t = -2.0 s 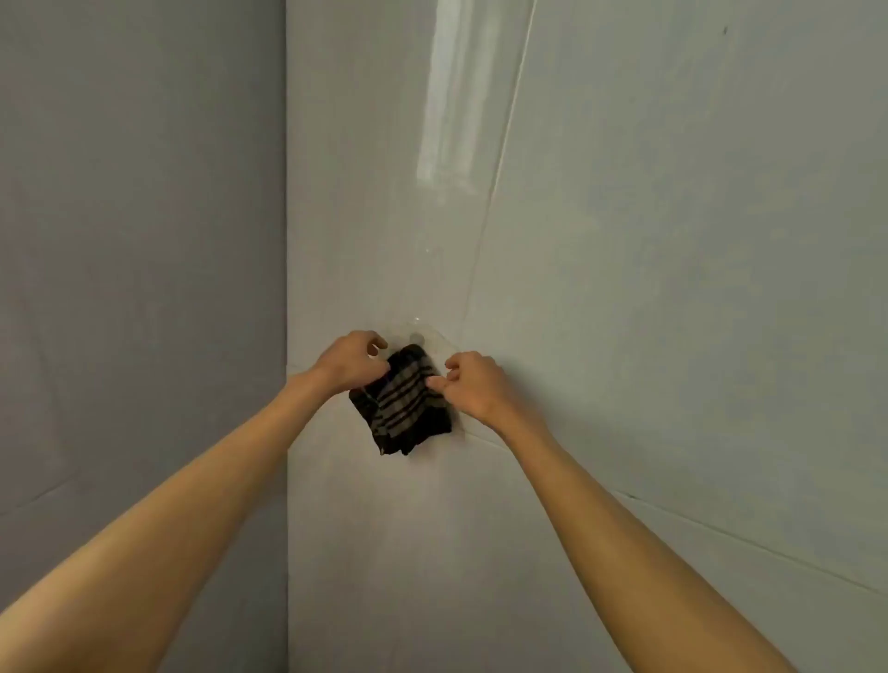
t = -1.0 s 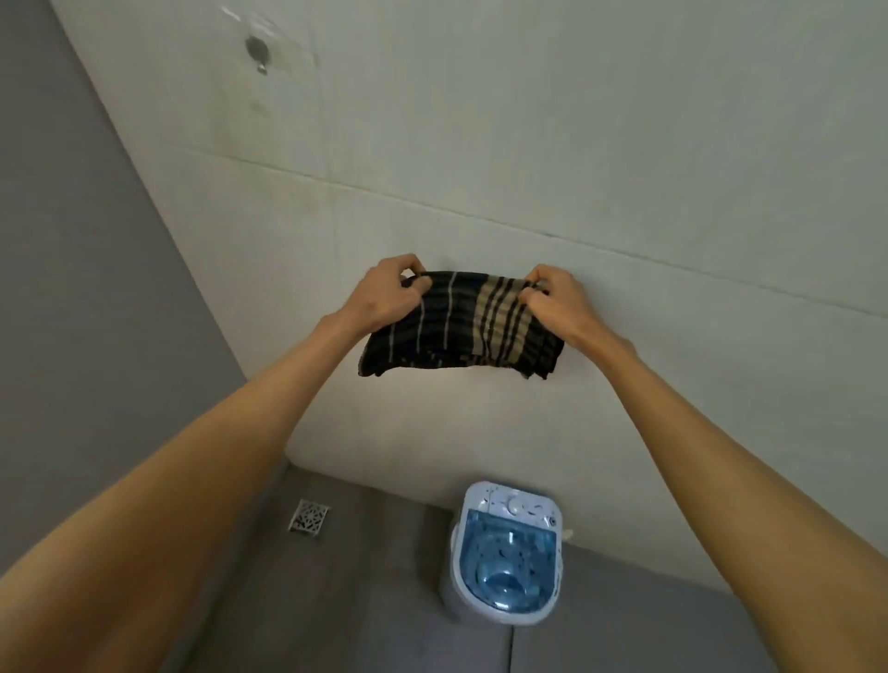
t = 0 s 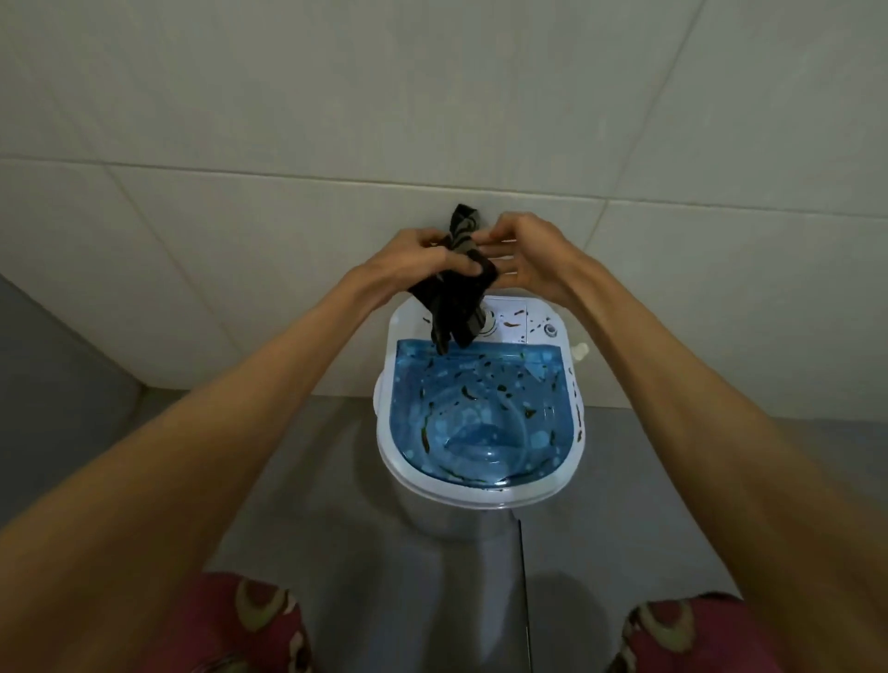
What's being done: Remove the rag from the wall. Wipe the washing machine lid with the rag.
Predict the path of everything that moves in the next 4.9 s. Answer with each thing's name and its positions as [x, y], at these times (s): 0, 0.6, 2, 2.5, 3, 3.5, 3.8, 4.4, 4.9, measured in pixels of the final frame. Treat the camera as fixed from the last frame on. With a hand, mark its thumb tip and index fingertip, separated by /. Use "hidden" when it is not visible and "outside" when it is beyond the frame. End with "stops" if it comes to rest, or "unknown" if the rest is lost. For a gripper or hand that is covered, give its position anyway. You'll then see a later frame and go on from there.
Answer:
dark plaid rag: [455, 287] [491, 399] [545, 442] [542, 353] [519, 439] [543, 367] [543, 399] [447, 468] [411, 422]
left hand: [477, 269]/[466, 260] [453, 390]/[488, 372] [419, 481]/[400, 385] [421, 479]/[400, 382] [422, 481]/[399, 382] [422, 480]/[399, 380] [423, 479]/[399, 381] [376, 435]/[385, 371] [471, 427]/[421, 378]
right hand: [495, 242]/[471, 245] [514, 372]/[517, 330] [527, 434]/[574, 399] [540, 347]/[584, 337] [477, 447]/[492, 398] [512, 357]/[547, 335] [509, 393]/[543, 362] [479, 428]/[480, 382] [545, 424]/[574, 391]

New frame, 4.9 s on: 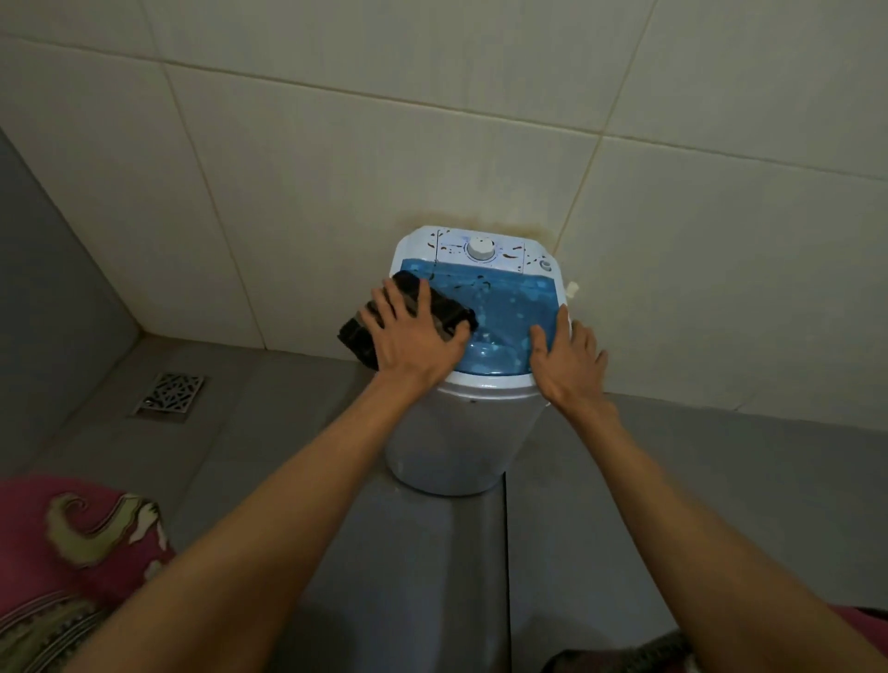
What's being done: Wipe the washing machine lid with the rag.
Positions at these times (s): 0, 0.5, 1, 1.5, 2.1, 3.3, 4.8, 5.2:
dark plaid rag: [409, 316] [413, 258] [436, 333] [453, 275] [442, 346] [449, 358] [410, 248] [492, 250]
left hand: [466, 321]/[422, 279] [429, 258]/[387, 243] [480, 362]/[480, 315] [482, 286]/[473, 254] [475, 366]/[474, 328] [477, 356]/[471, 318] [403, 240]/[386, 252] [502, 248]/[494, 208]

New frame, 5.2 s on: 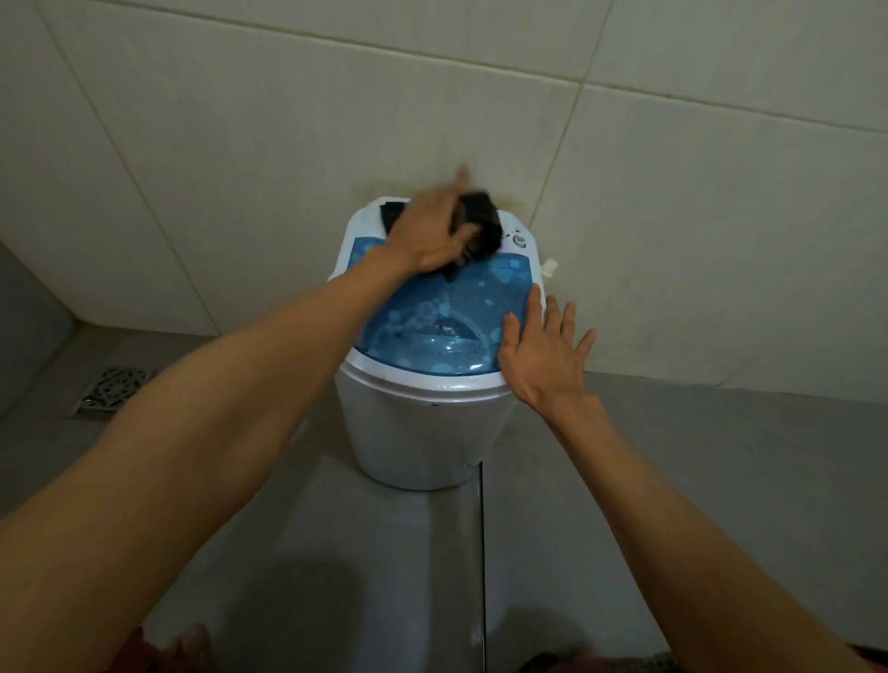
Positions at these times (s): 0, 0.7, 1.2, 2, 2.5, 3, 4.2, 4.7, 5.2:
dark plaid rag: [458, 226] [461, 234] [422, 238] [484, 343] [489, 293] [506, 316] [489, 239] [501, 318] [515, 256]
left hand: [468, 224]/[459, 177] [458, 238]/[464, 198] [423, 244]/[402, 206] [512, 322]/[494, 284] [401, 289]/[357, 241] stops
right hand: [511, 316]/[540, 287] [508, 317]/[538, 286] [509, 317]/[537, 288] [545, 272]/[568, 245] [450, 288]/[493, 259] [474, 300]/[540, 284] [477, 219]/[476, 201] [450, 317]/[494, 284] [499, 235]/[531, 226]

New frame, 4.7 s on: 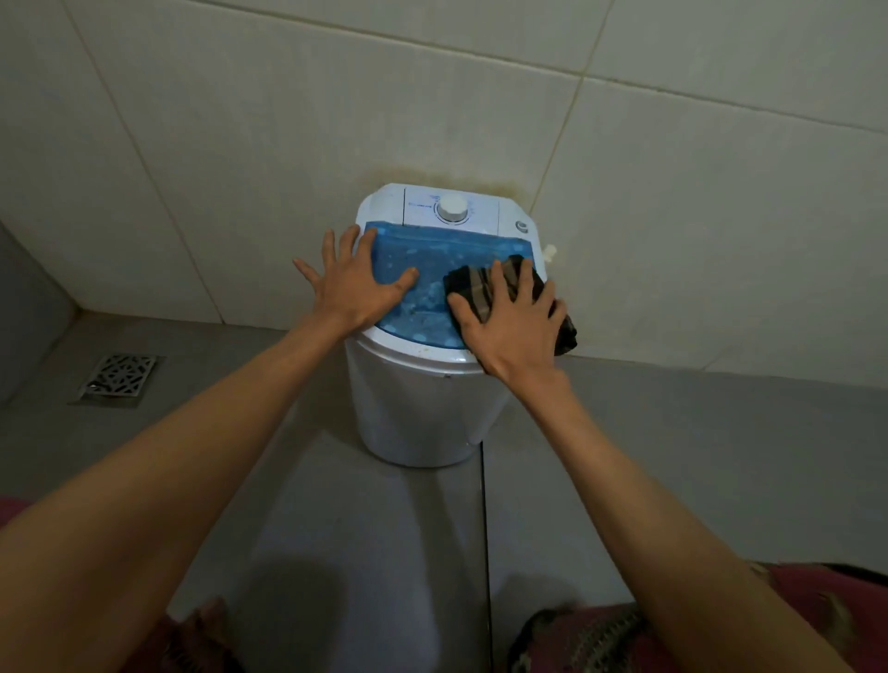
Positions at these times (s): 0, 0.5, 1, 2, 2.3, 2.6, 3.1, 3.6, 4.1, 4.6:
dark plaid rag: [506, 296] [516, 240] [459, 222] [464, 219] [471, 246] [487, 221] [514, 286] [425, 295] [413, 267] [388, 188]
left hand: [415, 269]/[373, 226] [413, 270]/[372, 226] [416, 270]/[374, 226] [416, 270]/[373, 226] [413, 270]/[373, 226] [414, 269]/[373, 227] [414, 269]/[375, 229] [403, 218]/[380, 194] [439, 270]/[417, 230] [384, 187]/[361, 190]
right hand: [460, 294]/[499, 265] [502, 220]/[531, 212] [438, 196]/[444, 170] [438, 211]/[457, 183] [450, 243]/[471, 219] [468, 221]/[479, 190] [487, 277]/[530, 259] [468, 246]/[462, 230] [509, 272]/[528, 251] [509, 273]/[527, 248]

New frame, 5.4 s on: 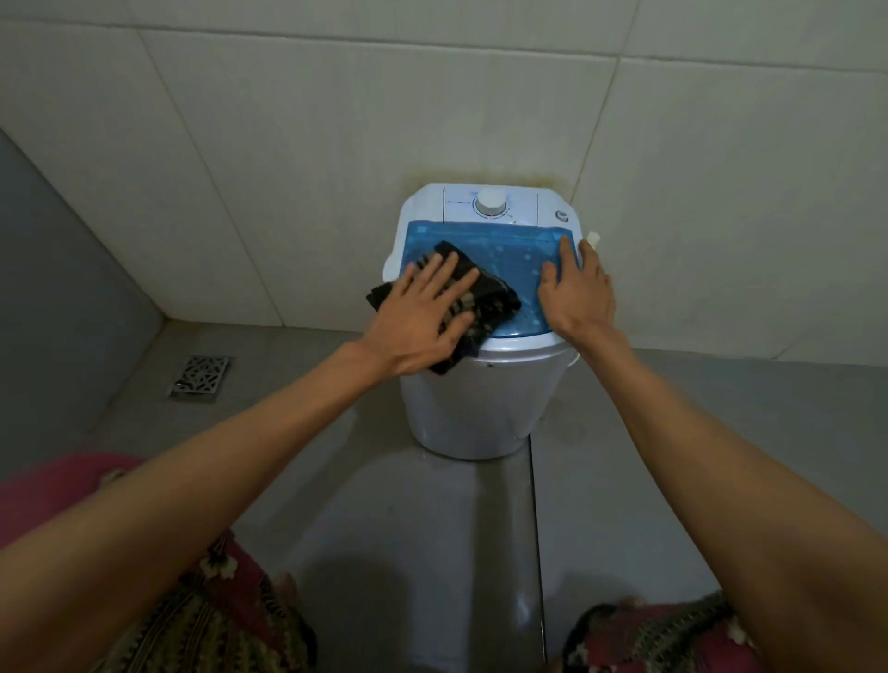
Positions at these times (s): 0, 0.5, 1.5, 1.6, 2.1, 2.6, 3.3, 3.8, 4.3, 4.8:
dark plaid rag: [451, 301] [476, 313] [543, 222] [534, 230] [484, 253] [437, 212] [490, 292] [521, 298] [558, 250] [565, 290]
left hand: [468, 313]/[472, 269] [498, 328]/[499, 281] [552, 224]/[548, 192] [546, 230]/[542, 199] [488, 249]/[498, 221] [445, 212]/[431, 182] [511, 296]/[499, 252] [439, 271]/[420, 233] [427, 279]/[407, 239] [428, 276]/[406, 238]
right hand: [549, 262]/[570, 238] [551, 262]/[568, 239] [561, 270]/[574, 239] [561, 270]/[567, 249] [562, 268]/[578, 242] [559, 266]/[574, 240] [567, 251]/[564, 263] [477, 295]/[491, 257] [521, 236]/[543, 226] [558, 264]/[573, 258]

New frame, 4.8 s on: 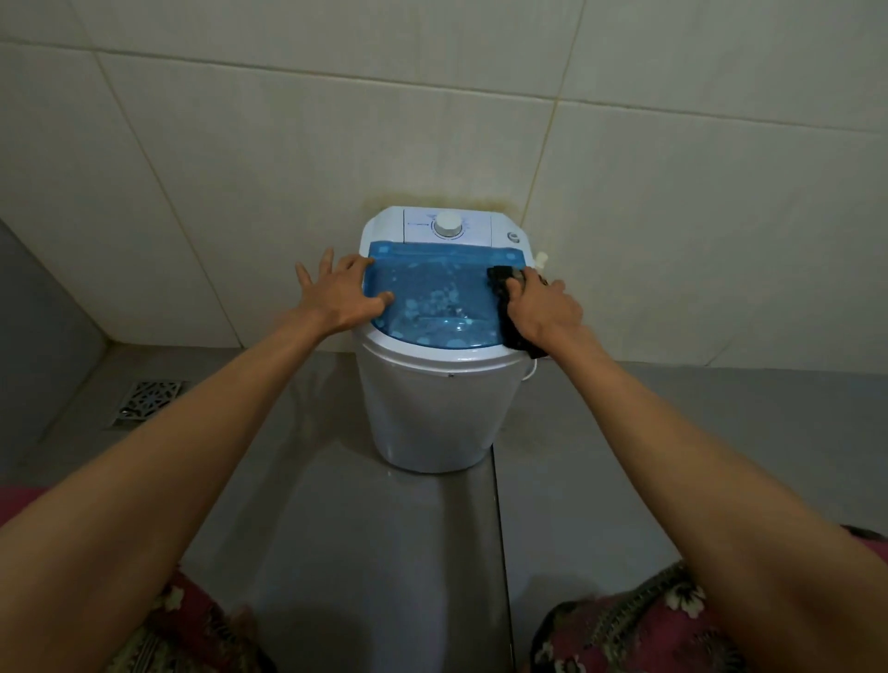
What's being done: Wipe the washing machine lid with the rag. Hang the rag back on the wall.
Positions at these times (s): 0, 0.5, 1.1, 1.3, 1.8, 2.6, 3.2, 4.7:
dark plaid rag: [519, 305] [544, 285] [504, 196] [492, 190] [479, 170] [435, 115] outside hidden
left hand: [391, 294]/[370, 257] [452, 231]/[438, 223] [516, 150]/[492, 156] [514, 156]/[498, 164] [459, 153]/[455, 155] [392, 61]/[395, 79] unknown
right hand: [512, 281]/[525, 276] [529, 238]/[543, 249] [564, 104]/[506, 154] [547, 97]/[511, 159] [518, 127]/[504, 128] [504, 64]/[505, 82] unknown

